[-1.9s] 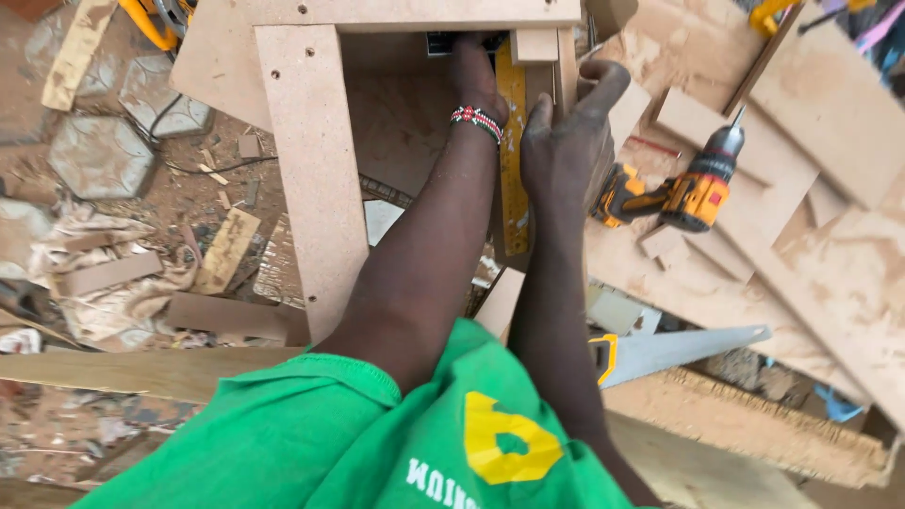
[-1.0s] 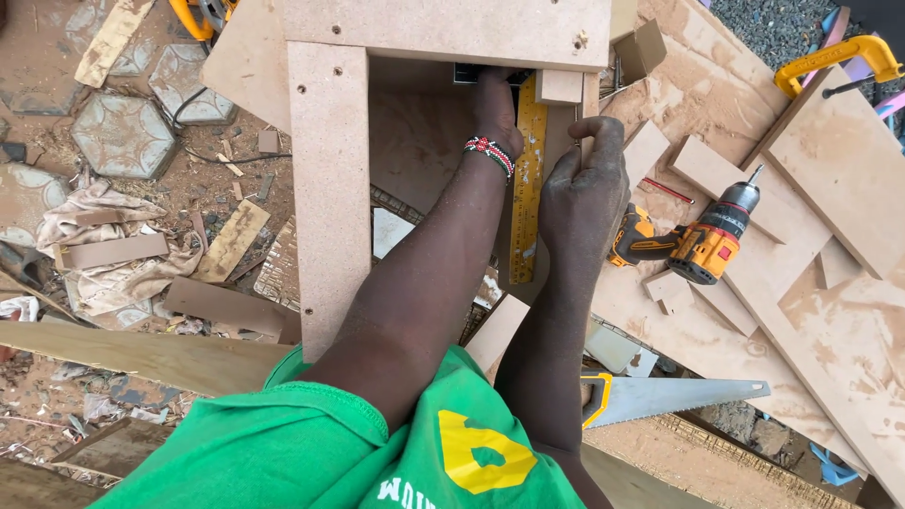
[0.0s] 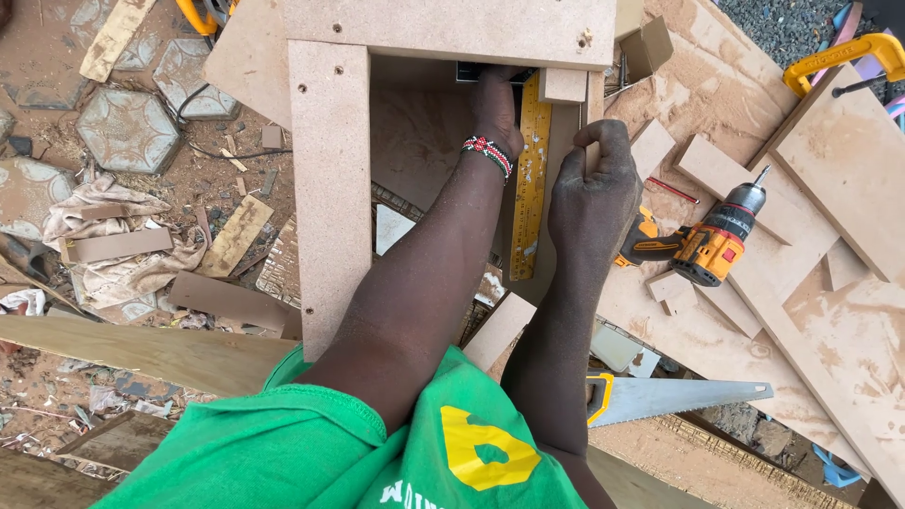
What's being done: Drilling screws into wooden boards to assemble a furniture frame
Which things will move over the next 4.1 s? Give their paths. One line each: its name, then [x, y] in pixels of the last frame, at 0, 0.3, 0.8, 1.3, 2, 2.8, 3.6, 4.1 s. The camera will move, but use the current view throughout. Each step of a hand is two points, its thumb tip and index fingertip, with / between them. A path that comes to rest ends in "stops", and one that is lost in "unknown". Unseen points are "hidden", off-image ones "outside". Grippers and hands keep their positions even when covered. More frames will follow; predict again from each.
MDF furniture frame: [437, 156] [438, 154] [438, 153] [441, 154] [441, 152] [439, 145] [421, 128] [427, 125]
right hand: [586, 158]/[579, 152] [585, 152]/[581, 148] [580, 145]/[594, 144] [579, 142]/[594, 146] [582, 144]/[597, 145] [590, 160]/[600, 144] [584, 326]/[589, 284] [588, 334]/[586, 297]

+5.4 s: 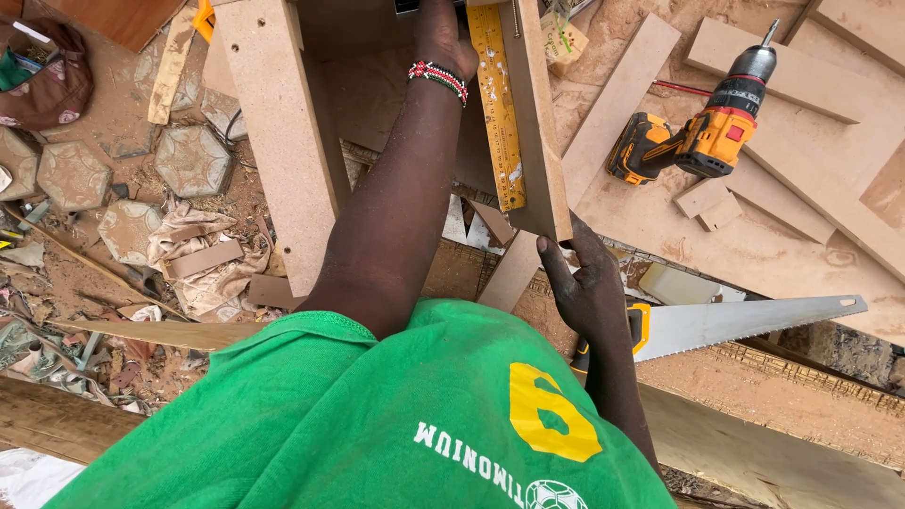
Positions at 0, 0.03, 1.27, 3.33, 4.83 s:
long MDF strip: [583, 161] [583, 161] [597, 176] [870, 290] [567, 217]
yellow try square with black handle: [496, 96] [496, 96] [471, 133] [480, 152] [480, 152]
MDF furniture frame: [387, 88] [387, 87] [392, 73] [407, 89] [385, 75]
left hand: [444, 10]/[453, 22] [444, 13]/[451, 25] [436, 46]/[445, 57] outside [496, 126]/[564, 81]
right hand: [546, 240]/[545, 215] [545, 240]/[545, 214] [576, 233]/[558, 255] [836, 386]/outside [533, 231]/[511, 208]

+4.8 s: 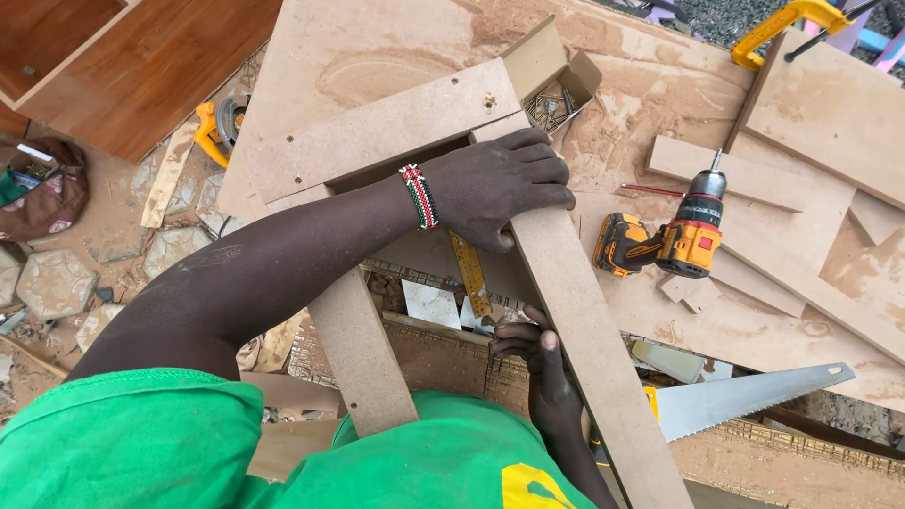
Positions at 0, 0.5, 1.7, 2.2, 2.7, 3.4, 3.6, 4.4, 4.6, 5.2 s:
long MDF strip: [580, 318] [577, 297] [592, 329] [574, 306] [572, 302] [573, 301] [572, 301] [582, 309] [577, 319] [579, 321]
left hand: [506, 242]/[566, 204] [507, 241]/[573, 204] [561, 243]/[570, 193] [550, 229]/[565, 195] [551, 198]/[563, 192] [548, 202]/[562, 195] [550, 201]/[560, 193] [557, 218]/[566, 194] [535, 245]/[565, 193] [542, 242]/[562, 195]
right hand: [550, 336]/[524, 312] [580, 418]/[607, 355] [579, 408]/[619, 347] [575, 412]/[614, 341] [570, 412]/[615, 341] [571, 412]/[618, 339] [572, 413]/[616, 339] stops

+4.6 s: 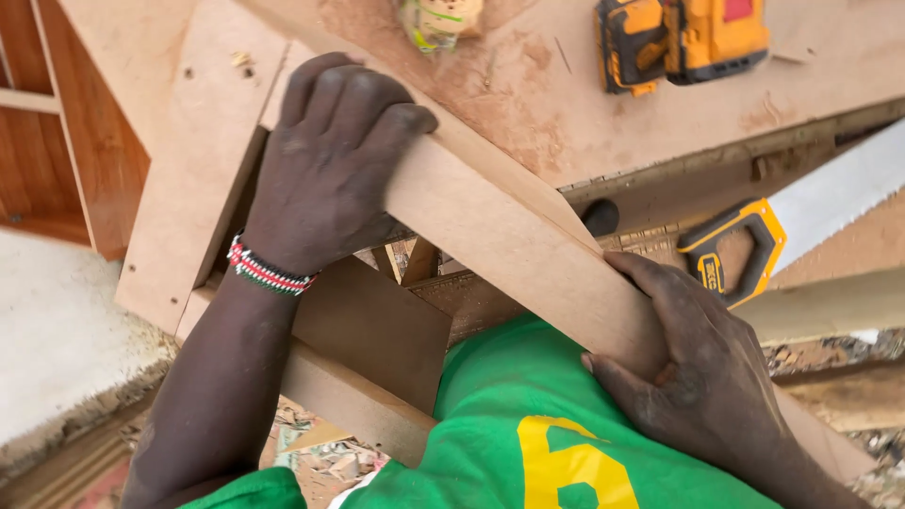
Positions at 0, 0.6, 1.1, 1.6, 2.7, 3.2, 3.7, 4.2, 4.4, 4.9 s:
long MDF strip: [544, 269] [546, 274] [536, 265] [544, 266] [633, 158] [563, 248] [540, 238] [536, 229] [530, 241] [515, 244]
left hand: [441, 207]/[427, 120] [443, 201]/[424, 126] [443, 215]/[438, 134] [467, 226]/[452, 142] [648, 461]/[629, 394] [512, 310]/[509, 225] [462, 234]/[449, 127] [455, 201]/[410, 122] [423, 164]/[399, 135] [425, 175]/[399, 136]
right hand: [592, 363]/[614, 259] [589, 363]/[615, 256] [589, 363]/[615, 251] [591, 358]/[617, 247] [603, 399]/[745, 283] [657, 399]/[723, 318] [632, 376]/[692, 277] [655, 365]/[691, 258] [604, 349]/[638, 249] [562, 324]/[609, 245]

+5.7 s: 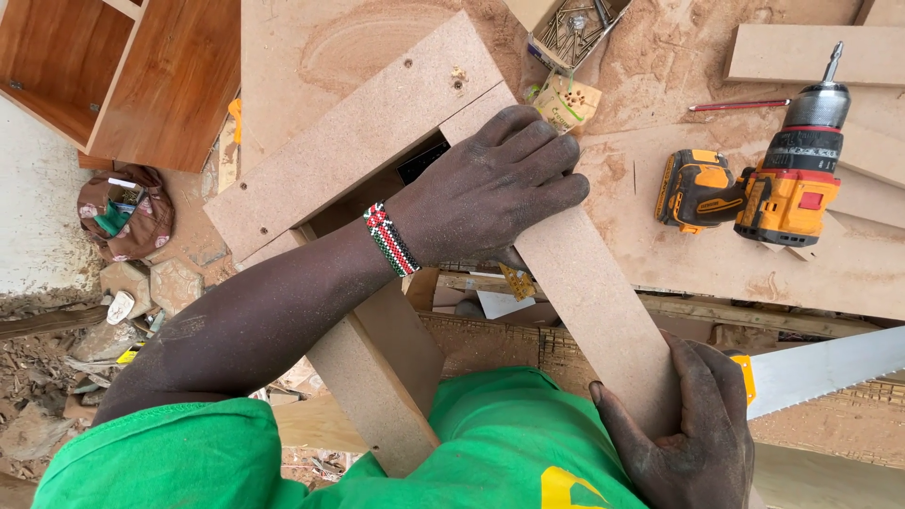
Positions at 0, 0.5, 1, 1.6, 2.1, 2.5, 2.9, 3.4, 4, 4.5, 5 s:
long MDF strip: [600, 308] [603, 312] [614, 304] [594, 299] [590, 298] [591, 300] [588, 296] [592, 297] [592, 310] [590, 329] [593, 331]
left hand: [553, 205]/[566, 192] [577, 233]/[574, 191] [577, 226]/[578, 233] [534, 225]/[578, 202] [539, 205]/[572, 193] [538, 200]/[572, 194] [528, 208]/[567, 194] [530, 211]/[568, 195] [549, 212]/[572, 197] [576, 206]/[581, 204] [582, 204]/[584, 205]
right hand: [600, 394]/[670, 341] [625, 422]/[664, 339] [659, 453]/[698, 387] [623, 446]/[692, 360] [620, 433]/[677, 356] [613, 422]/[670, 345] [610, 420]/[661, 342] [611, 416]/[668, 344] [604, 418]/[665, 347] [593, 433]/[650, 361] [588, 438]/[645, 365]

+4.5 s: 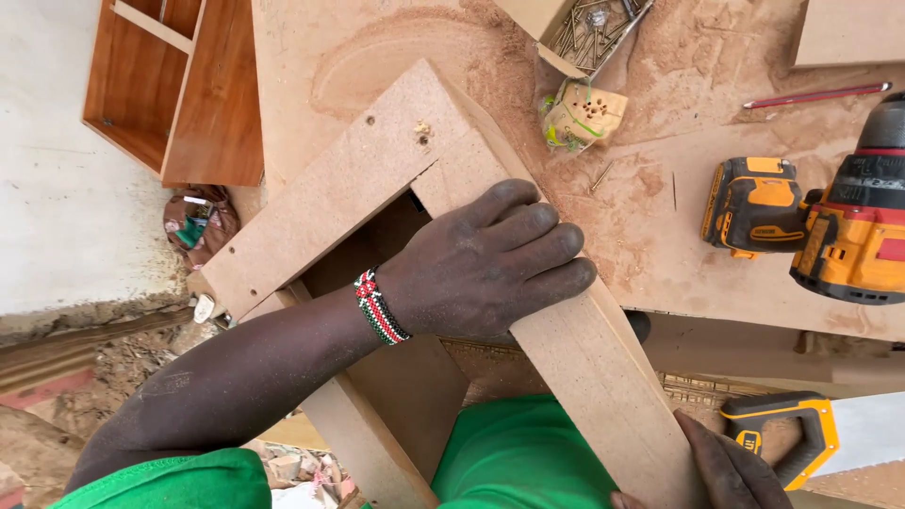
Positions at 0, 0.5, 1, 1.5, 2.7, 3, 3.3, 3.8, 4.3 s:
long MDF strip: [601, 389] [604, 393] [608, 392] [606, 394] [619, 418] [605, 408] [600, 408] [596, 399] [594, 402]
left hand: [562, 270]/[571, 263] [567, 269]/[578, 262] [570, 271]/[578, 265] [569, 269]/[581, 268] [561, 350]/[574, 274] [561, 334]/[570, 279] stops
right hand: [617, 491]/[687, 413] [610, 496]/[679, 420] [618, 496]/[683, 420] [618, 502]/[682, 423] [725, 506]/[700, 466] [630, 473]/[658, 406] [584, 451]/[666, 409] [592, 447]/[660, 415] [588, 450]/[659, 416]

